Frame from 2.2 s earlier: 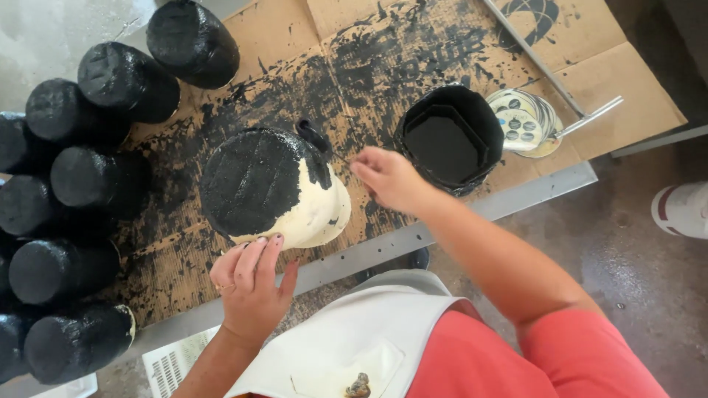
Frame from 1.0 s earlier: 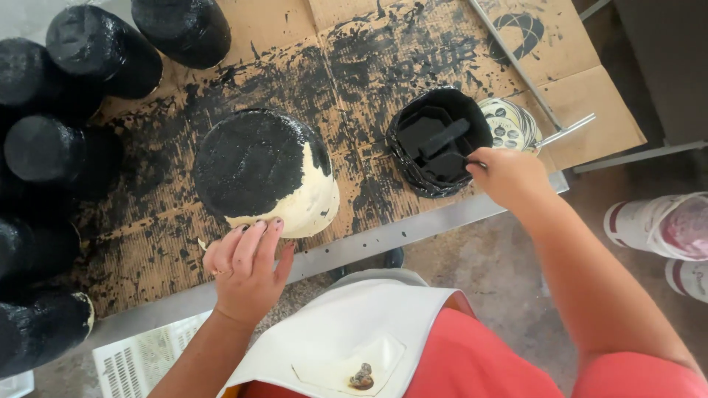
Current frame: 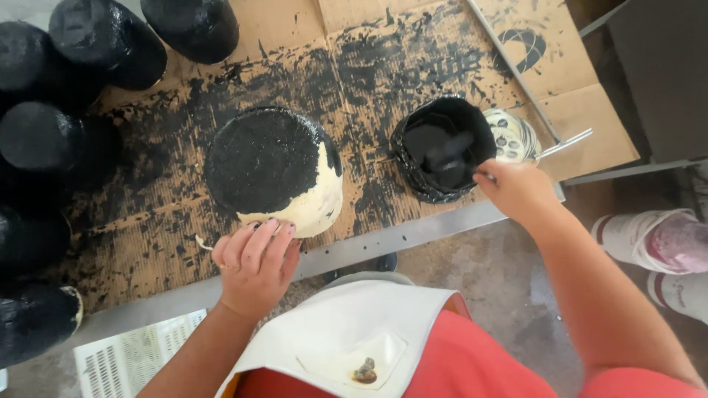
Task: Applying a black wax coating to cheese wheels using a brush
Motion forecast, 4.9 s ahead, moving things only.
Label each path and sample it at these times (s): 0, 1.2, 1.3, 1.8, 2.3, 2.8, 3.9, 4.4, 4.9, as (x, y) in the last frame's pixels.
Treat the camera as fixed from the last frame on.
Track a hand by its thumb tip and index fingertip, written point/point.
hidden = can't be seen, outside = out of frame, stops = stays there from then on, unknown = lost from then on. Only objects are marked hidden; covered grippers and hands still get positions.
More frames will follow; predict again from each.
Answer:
small black paint roller: (460, 159) (379, 166) (382, 165) (352, 154) (335, 155) (347, 168) (334, 151) stops
left hand: (296, 245)/(292, 230) (190, 206)/(175, 179) (166, 180)/(181, 161) (196, 174)/(215, 161) (184, 218)/(201, 200) (182, 219)/(205, 198) (182, 212)/(204, 190) (187, 213)/(208, 193) (181, 217)/(204, 201)
right hand: (481, 178)/(483, 173) (411, 193)/(400, 183) (409, 195)/(399, 183) (386, 184)/(376, 181) (369, 184)/(370, 178) (383, 194)/(377, 187) (365, 172)/(357, 176) (362, 170)/(354, 171) (359, 173)/(350, 170)

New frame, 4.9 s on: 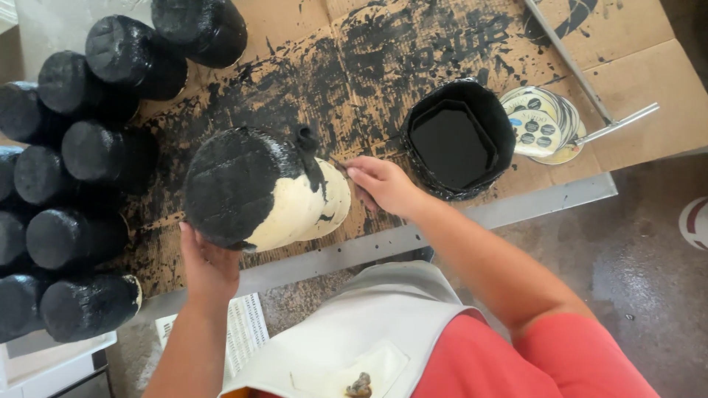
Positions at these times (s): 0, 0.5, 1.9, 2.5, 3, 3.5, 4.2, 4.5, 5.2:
small black paint roller: (324, 155) (305, 148) (326, 207) (301, 209) (306, 208) (310, 190) (316, 228) (331, 167) (340, 160)
left hand: (183, 228)/(207, 209) (187, 254)/(216, 224) (186, 266)/(221, 228) (175, 264)/(221, 229) (170, 263)/(226, 228) (170, 259)/(227, 228) (168, 257)/(225, 228) (167, 257)/(224, 236) (162, 204)/(219, 186)
right hand: (356, 175)/(347, 171) (340, 171)/(332, 165) (362, 233)/(357, 210) (345, 247)/(334, 222) (340, 260)/(331, 235) (334, 241)/(338, 224) (340, 266)/(339, 258) (349, 206)/(346, 209) (363, 192)/(358, 188)

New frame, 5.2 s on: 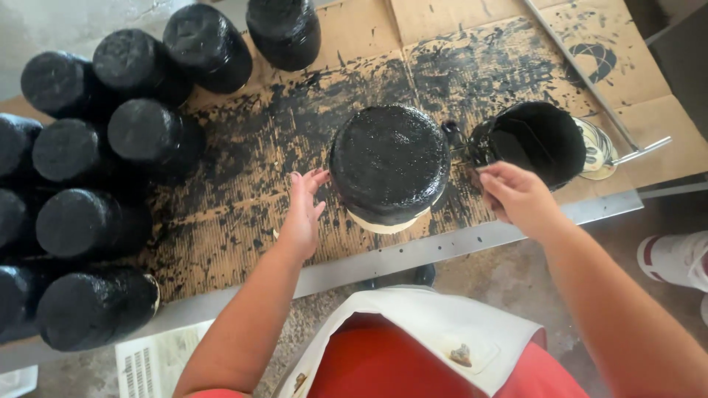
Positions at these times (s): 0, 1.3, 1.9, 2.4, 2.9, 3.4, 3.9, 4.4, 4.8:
small black paint roller: (462, 150) (395, 208) (388, 201) (411, 221) (422, 230) (416, 232) (368, 213) (378, 230) (421, 227)
left hand: (290, 173)/(328, 168) (279, 213)/(320, 203) (267, 224)/(304, 215) (269, 223)/(305, 215) (270, 222)/(305, 213) (261, 227)/(300, 223) (257, 232)/(297, 225) (264, 227)/(299, 220) (275, 227)/(309, 223)
right hand: (485, 179)/(477, 176) (434, 241)/(424, 238) (409, 238)/(403, 237) (431, 263)/(426, 254) (436, 277)/(440, 263) (430, 277)/(429, 267) (387, 247)/(383, 249) (395, 258)/(396, 259) (438, 264)/(432, 284)

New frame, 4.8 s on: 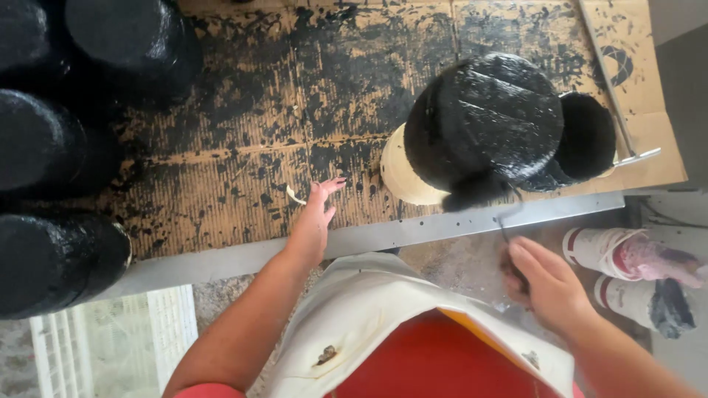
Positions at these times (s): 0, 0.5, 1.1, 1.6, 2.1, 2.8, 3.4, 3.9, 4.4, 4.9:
small black paint roller: (496, 206) (538, 204) (631, 172) (564, 144) (597, 149) (611, 147) (603, 161) (554, 114) (528, 114) (510, 145)
cheese wheel with black coating: (483, 124) (483, 124) (483, 124) (483, 124) (467, 123) (476, 124) (452, 128) stops
left hand: (313, 185)/(345, 185) (311, 184)/(343, 178) (355, 165)/(348, 163) (381, 178)/(379, 170) (400, 92)/(400, 106) (417, 79)/(428, 96) (381, 105)/(400, 109) (374, 133)/(393, 130) (393, 137)/(395, 129) (395, 141)/(398, 129)
right hand: (511, 246)/(501, 265) (549, 251)/(531, 268) (653, 204)/(641, 198) (576, 153)/(579, 158) (619, 164)/(613, 157) (626, 175)/(620, 169) (615, 187)/(607, 178) (567, 159)/(560, 154) (543, 148)/(535, 148) (527, 172)/(516, 173)

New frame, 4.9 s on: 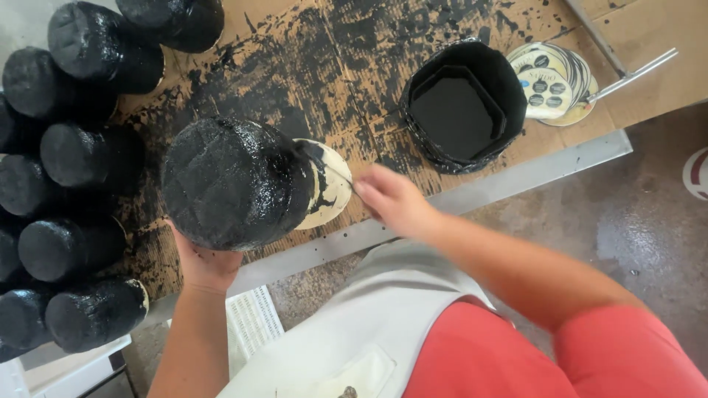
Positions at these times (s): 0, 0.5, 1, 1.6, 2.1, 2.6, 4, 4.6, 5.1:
small black paint roller: (325, 165) (339, 189) (315, 153) (312, 149) (342, 203) (340, 195) (327, 231) (162, 233) (213, 255)
left hand: (166, 219)/(207, 189) (173, 218)/(211, 189) (174, 221)/(211, 191) (175, 227)/(211, 195) (180, 241)/(222, 203) (182, 251)/(235, 213) (162, 237)/(221, 220) (151, 263)/(204, 237) (157, 264)/(205, 235)
right hand: (356, 187)/(351, 189) (371, 204)/(364, 204) (347, 173)/(339, 173) (345, 173)/(334, 168) (374, 211)/(367, 218) (372, 210)/(368, 218) (349, 259)/(349, 278) (183, 254)/(176, 232) (223, 278)/(224, 267)

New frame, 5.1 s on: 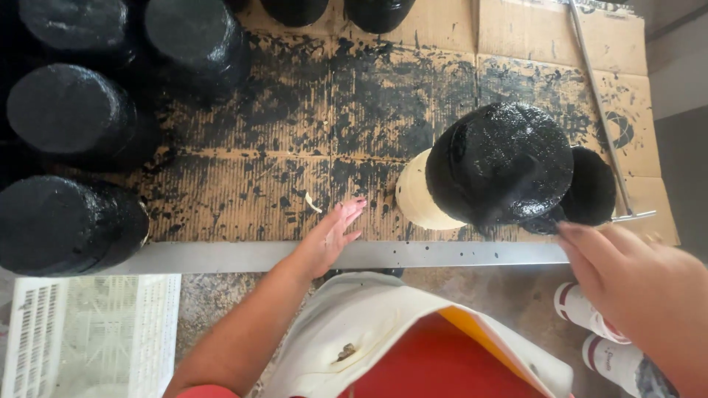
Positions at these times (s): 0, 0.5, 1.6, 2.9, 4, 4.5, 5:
small black paint roller: (525, 219) (506, 143) (443, 204) (623, 223) (552, 236) (595, 245) (595, 245)
left hand: (337, 205)/(360, 198) (336, 215)/(362, 209) (325, 216)/(348, 214) (353, 215)/(371, 212) (424, 178)/(429, 176) (424, 168)/(449, 184) (421, 166)/(443, 175)
right hand: (564, 242)/(568, 232) (565, 172)/(567, 166) (454, 235)/(445, 262) (616, 256)/(605, 269) (555, 260)/(551, 257) (576, 163)/(546, 166) (559, 149)/(515, 154)

